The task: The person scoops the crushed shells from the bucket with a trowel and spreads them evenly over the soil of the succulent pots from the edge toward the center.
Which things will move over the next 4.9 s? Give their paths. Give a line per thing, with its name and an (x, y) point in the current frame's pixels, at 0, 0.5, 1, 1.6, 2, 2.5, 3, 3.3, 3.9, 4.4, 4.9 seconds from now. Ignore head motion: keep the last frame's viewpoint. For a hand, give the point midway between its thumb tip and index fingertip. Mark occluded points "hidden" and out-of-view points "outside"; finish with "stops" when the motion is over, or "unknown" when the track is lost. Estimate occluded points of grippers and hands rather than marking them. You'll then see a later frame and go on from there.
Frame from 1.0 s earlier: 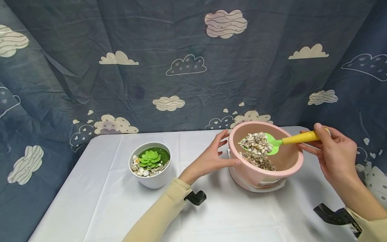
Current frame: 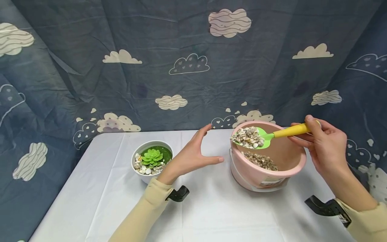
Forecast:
green trowel with yellow handle: (274, 134) (261, 132) (250, 129) (240, 128) (231, 128) (221, 131) (205, 133) (195, 134) (180, 140) (173, 141) (171, 141)
left hand: (222, 140) (210, 138) (193, 138) (170, 145) (158, 151) (155, 156) (152, 158) (152, 157) unknown
right hand: (308, 119) (292, 115) (281, 113) (271, 111) (263, 110) (251, 112) (234, 114) (224, 115) (205, 123) (197, 123) (193, 122)

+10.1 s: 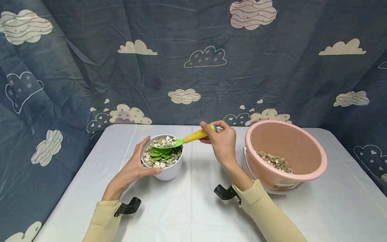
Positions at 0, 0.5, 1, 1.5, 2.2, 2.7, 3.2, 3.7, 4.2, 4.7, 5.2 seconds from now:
green trowel with yellow handle: (184, 141) (184, 142) (185, 142) (190, 137) (192, 134) (191, 134) stops

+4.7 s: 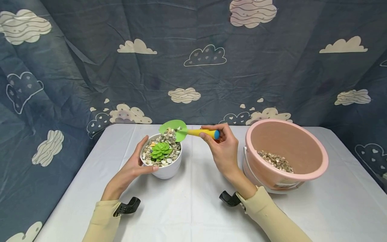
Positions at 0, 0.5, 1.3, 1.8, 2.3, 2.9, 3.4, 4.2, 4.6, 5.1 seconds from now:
green trowel with yellow handle: (188, 132) (190, 130) (190, 131) (191, 131) (191, 132) (193, 130) (196, 134) (213, 135) (233, 128) (268, 121)
right hand: (210, 131) (213, 128) (213, 133) (213, 135) (213, 139) (219, 135) (224, 131) (247, 126) (274, 120) (317, 110)

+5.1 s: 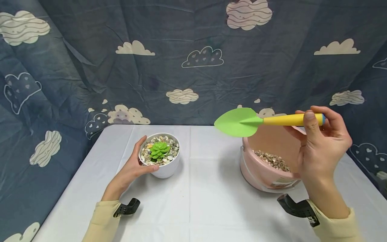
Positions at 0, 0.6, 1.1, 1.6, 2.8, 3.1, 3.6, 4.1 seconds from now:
green trowel with yellow handle: (264, 121) (289, 118) (297, 124) (283, 144) (273, 150) stops
right hand: (311, 111) (345, 104) (345, 104) (305, 119) (282, 125) stops

